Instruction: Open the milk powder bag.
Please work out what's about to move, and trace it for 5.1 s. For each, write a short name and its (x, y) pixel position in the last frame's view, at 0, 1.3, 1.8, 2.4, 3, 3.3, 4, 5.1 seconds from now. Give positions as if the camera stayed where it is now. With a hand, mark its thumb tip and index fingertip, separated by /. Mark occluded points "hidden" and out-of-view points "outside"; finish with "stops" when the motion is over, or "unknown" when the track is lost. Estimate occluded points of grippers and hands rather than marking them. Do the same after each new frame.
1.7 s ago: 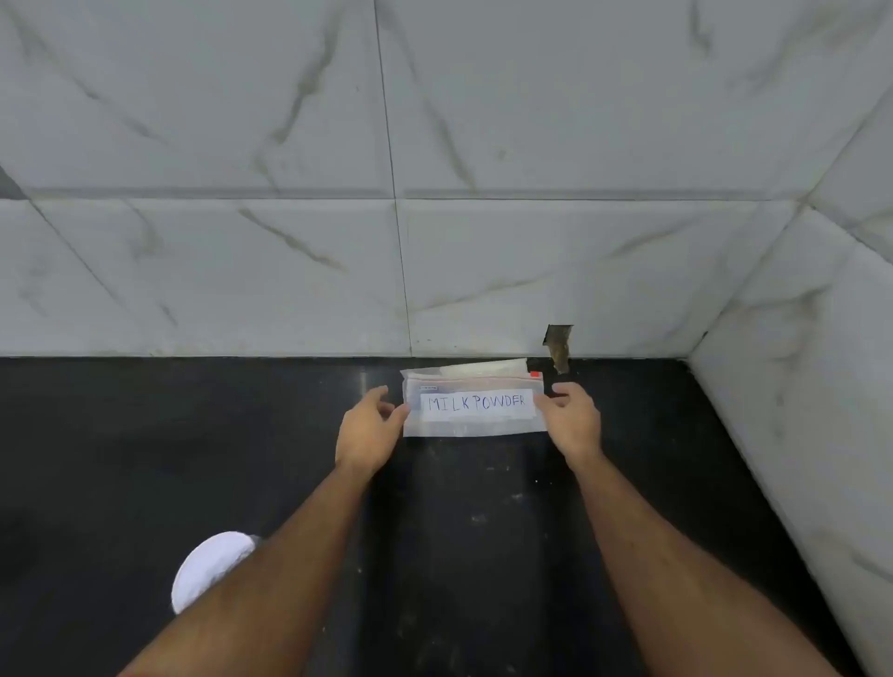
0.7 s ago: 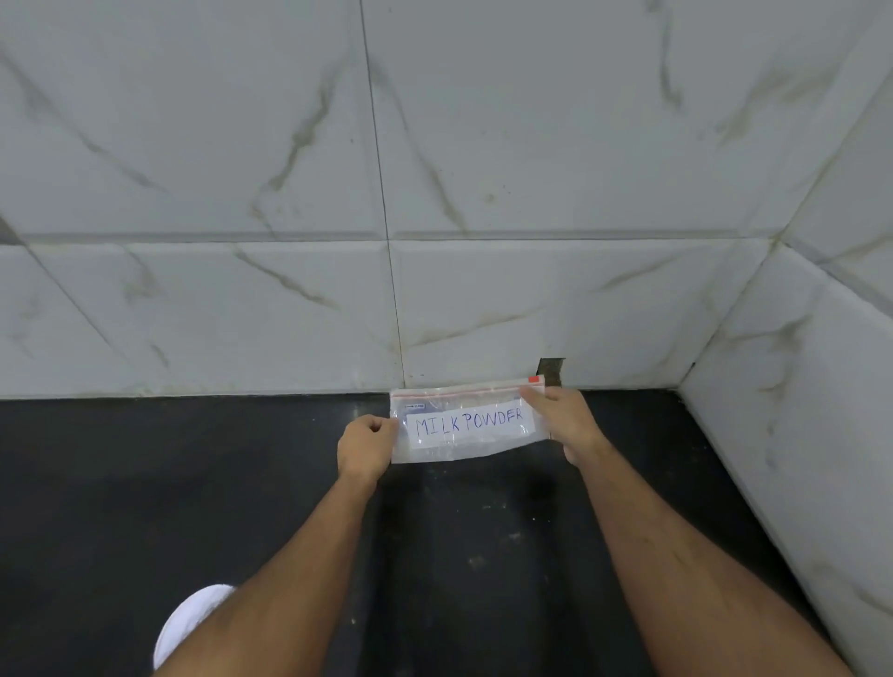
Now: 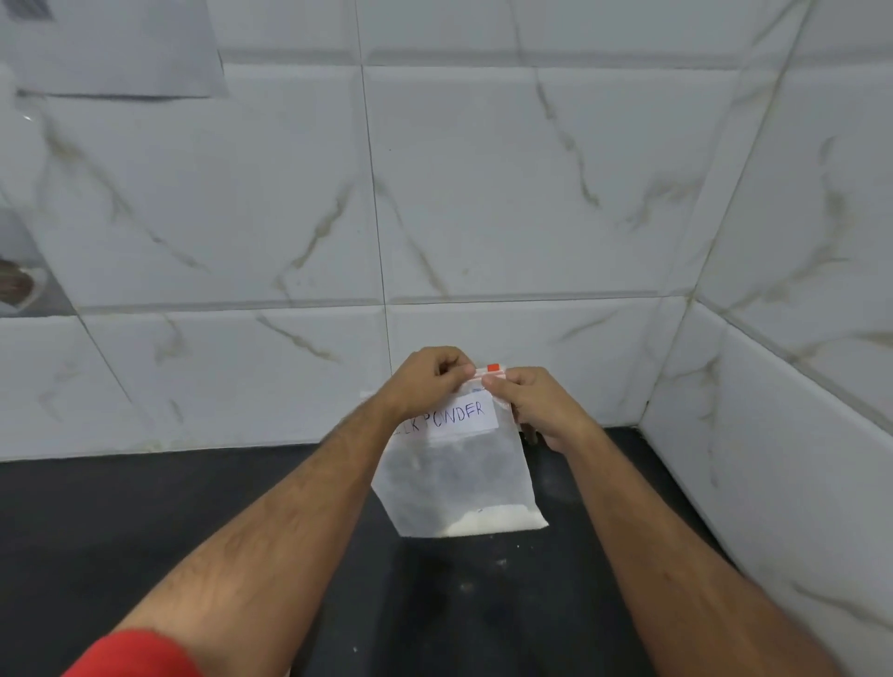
clear zip bag of milk powder: (458, 461) (447, 628) (446, 625) (441, 629) (436, 623) (441, 615) (450, 606) (447, 550)
left hand: (469, 368)/(471, 380) (521, 504)/(512, 520) (503, 506)/(496, 526) (491, 505)/(481, 528) (452, 500)/(443, 515) (430, 493)/(424, 507) (386, 489)/(380, 500) (378, 458)/(373, 502)
right hand: (487, 381)/(478, 395) (523, 516)/(520, 520) (524, 519)/(517, 523) (507, 516)/(503, 521) (512, 507)/(513, 523) (519, 503)/(524, 516) (530, 502)/(531, 516) (509, 519)/(507, 526)

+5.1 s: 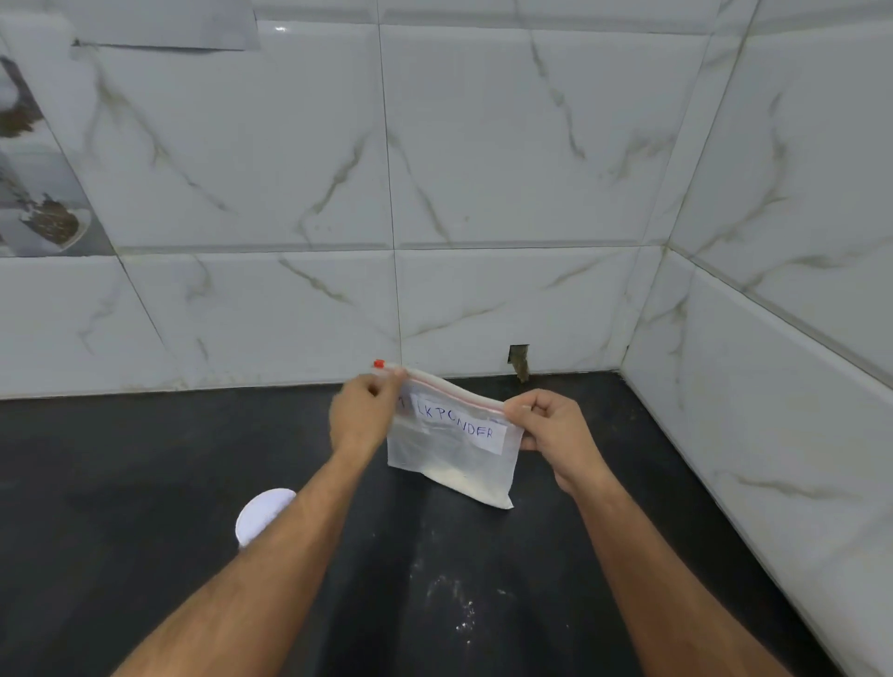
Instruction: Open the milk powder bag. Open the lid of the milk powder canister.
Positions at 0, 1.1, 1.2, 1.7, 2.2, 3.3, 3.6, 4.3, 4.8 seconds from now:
clear zip bag of milk powder: (453, 438) (463, 434) (478, 426) (504, 404) (522, 445) (490, 465) stops
clear labelled canister: (289, 551) (289, 551) (289, 551) (289, 551) (289, 551) (289, 551) (281, 556) (340, 529) (356, 531)
white round canister lid: (265, 516) (265, 516) (265, 516) (265, 516) (265, 516) (265, 516) (259, 517) (293, 475) (327, 471)
left hand: (396, 366)/(391, 403) (429, 396)/(416, 417) (410, 389)/(394, 409) (451, 344)/(437, 365) (481, 405)/(470, 425) (331, 447)/(329, 445) (301, 541)/(301, 480) (334, 474)/(346, 460) (366, 470)/(380, 461)
right hand: (505, 411)/(504, 415) (510, 383)/(510, 391) (541, 363)/(530, 365) (553, 344)/(547, 344) (562, 399)/(551, 401) (369, 501)/(375, 481) (329, 571)/(347, 514) (336, 520)/(330, 518) (309, 543)/(340, 504)

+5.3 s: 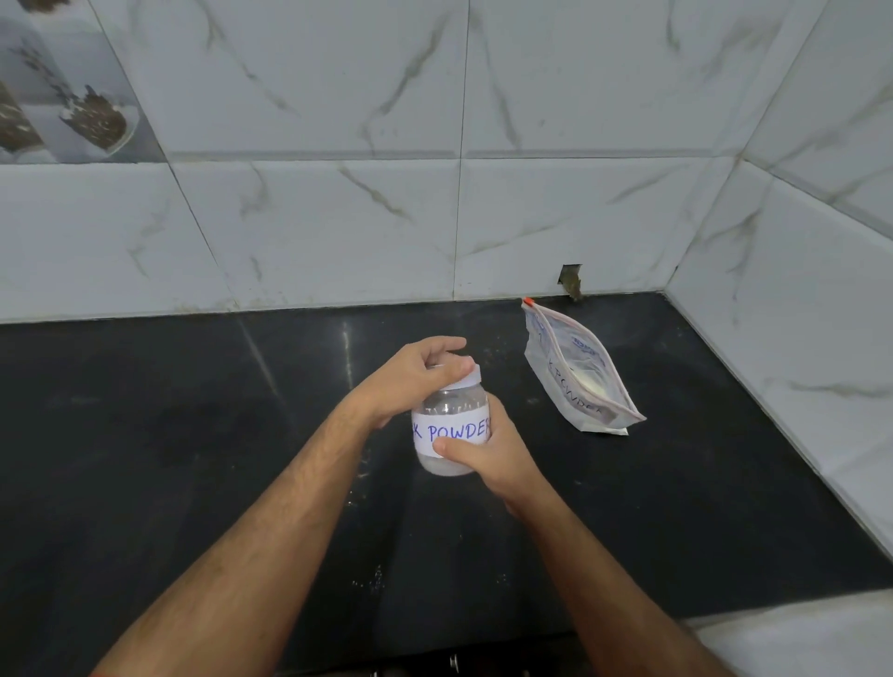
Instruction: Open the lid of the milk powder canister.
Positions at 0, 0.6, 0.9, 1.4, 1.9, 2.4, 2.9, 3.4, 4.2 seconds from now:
clear labelled canister: (451, 429) (448, 420) (462, 412) (460, 413) (460, 414) (450, 421) (456, 418) (456, 422) (474, 419)
white round canister lid: (453, 375) (441, 373) (453, 367) (448, 371) (448, 371) (441, 372) (446, 373) (444, 377) (382, 403)
left hand: (469, 361)/(468, 343) (458, 390)/(443, 334) (434, 381)/(420, 337) (444, 383)/(430, 335) (469, 385)/(456, 353) (476, 380)/(469, 345) (465, 385)/(449, 333) (465, 408)/(454, 357) (382, 373)/(393, 398)
right hand: (430, 446)/(457, 393) (422, 448)/(461, 382) (434, 439)/(475, 374) (430, 443)/(473, 376) (431, 447)/(473, 376) (422, 457)/(463, 383) (427, 453)/(467, 382) (428, 457)/(464, 382) (447, 461)/(481, 398)

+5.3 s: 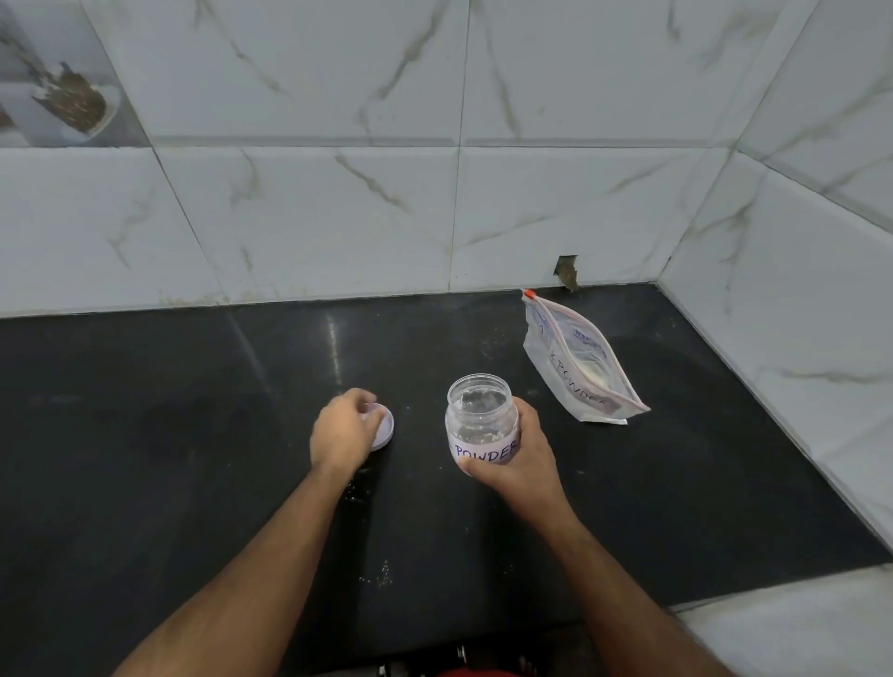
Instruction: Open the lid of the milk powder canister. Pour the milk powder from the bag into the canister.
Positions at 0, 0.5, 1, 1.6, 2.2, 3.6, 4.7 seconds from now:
clear zip bag of milk powder: (578, 362) (578, 362) (578, 362) (578, 362) (595, 355) (600, 343) (588, 359)
clear labelled canister: (483, 422) (450, 413) (445, 418) stops
left hand: (380, 409)/(374, 401) (407, 442)/(428, 406) (389, 408)/(389, 386) (538, 332)/(538, 333) (576, 335)/(567, 341) (615, 327)/(570, 245) (592, 328)/(551, 261)
right hand: (459, 466)/(491, 403) (428, 449)/(460, 393) (450, 449)/(478, 382) (597, 301)/(604, 300) (617, 312)/(600, 310) (610, 286)/(608, 302) (632, 289)/(608, 300)

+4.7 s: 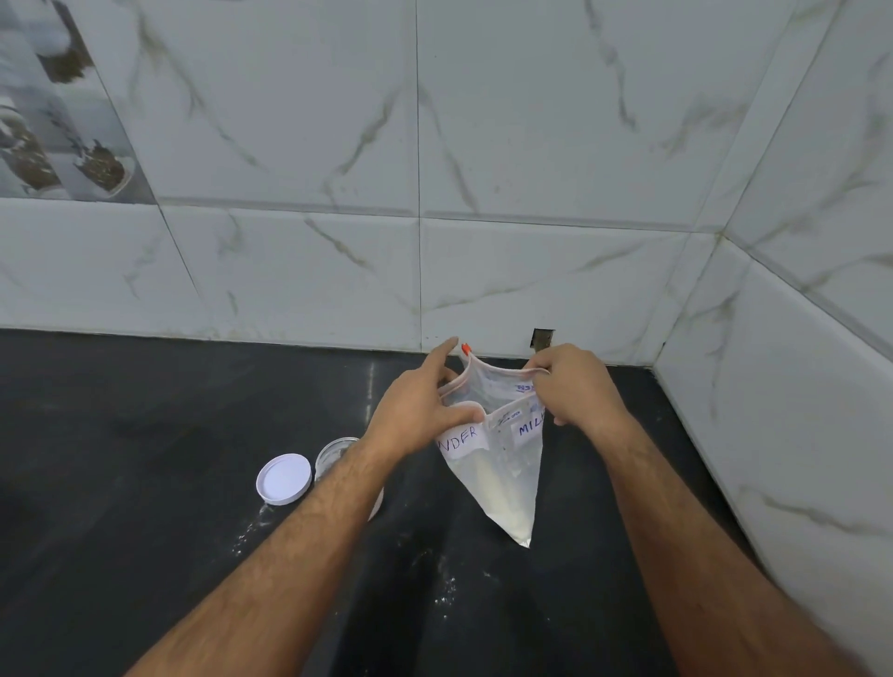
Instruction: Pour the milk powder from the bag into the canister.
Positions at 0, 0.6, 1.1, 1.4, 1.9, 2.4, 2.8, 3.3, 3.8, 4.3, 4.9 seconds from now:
clear zip bag of milk powder: (495, 444) (490, 439) (492, 365) (493, 359) (457, 343) (446, 345) (474, 341) (497, 327) (488, 314) (447, 329) (417, 322)
left hand: (485, 412)/(459, 336) (469, 380)/(453, 397) (474, 310)/(474, 305) (450, 283)/(463, 276) (406, 312)/(402, 304) (385, 315)/(372, 326) (411, 291)/(406, 308) (467, 250)/(450, 273) (472, 241)/(464, 266) (383, 304)/(370, 328) (319, 315)/(333, 307)
right hand: (548, 374)/(524, 383) (545, 353)/(546, 351) (546, 393)/(540, 398) (563, 348)/(535, 353) (543, 320)/(530, 324) (547, 287)/(533, 297) (562, 317)/(552, 324) (541, 372)/(509, 386) (501, 396)/(426, 406) (546, 349)/(508, 328) (561, 328)/(499, 295)

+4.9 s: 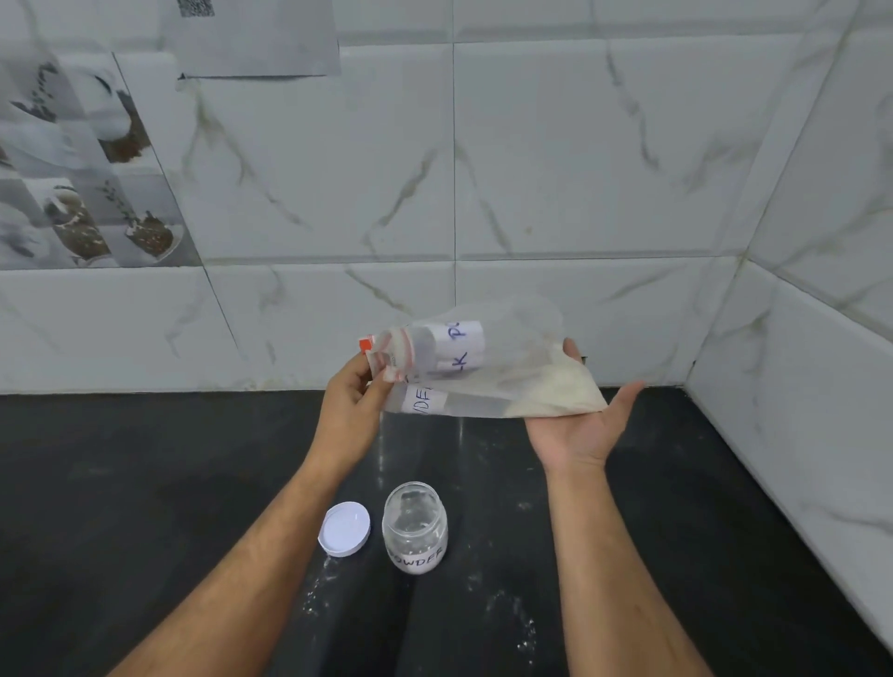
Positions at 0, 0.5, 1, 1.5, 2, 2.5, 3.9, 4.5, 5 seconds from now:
clear zip bag of milk powder: (484, 366) (472, 377) (469, 383) (488, 352) (515, 352) (532, 313) (466, 432) (447, 436) (432, 439)
left hand: (395, 367)/(408, 358) (381, 370)/(393, 372) (375, 366)/(388, 358) (393, 322)/(403, 324) (459, 280)/(448, 305) (505, 238)/(497, 261) (402, 475)/(394, 491) (394, 498)/(388, 502) (393, 502)/(384, 511)
right hand: (633, 364)/(559, 334) (611, 376)/(555, 347) (629, 377)/(551, 361) (570, 361)/(556, 362) (551, 384)/(533, 382) (569, 432)/(488, 399) (540, 382)/(528, 383) (510, 379)/(511, 375) (484, 373)/(486, 369)

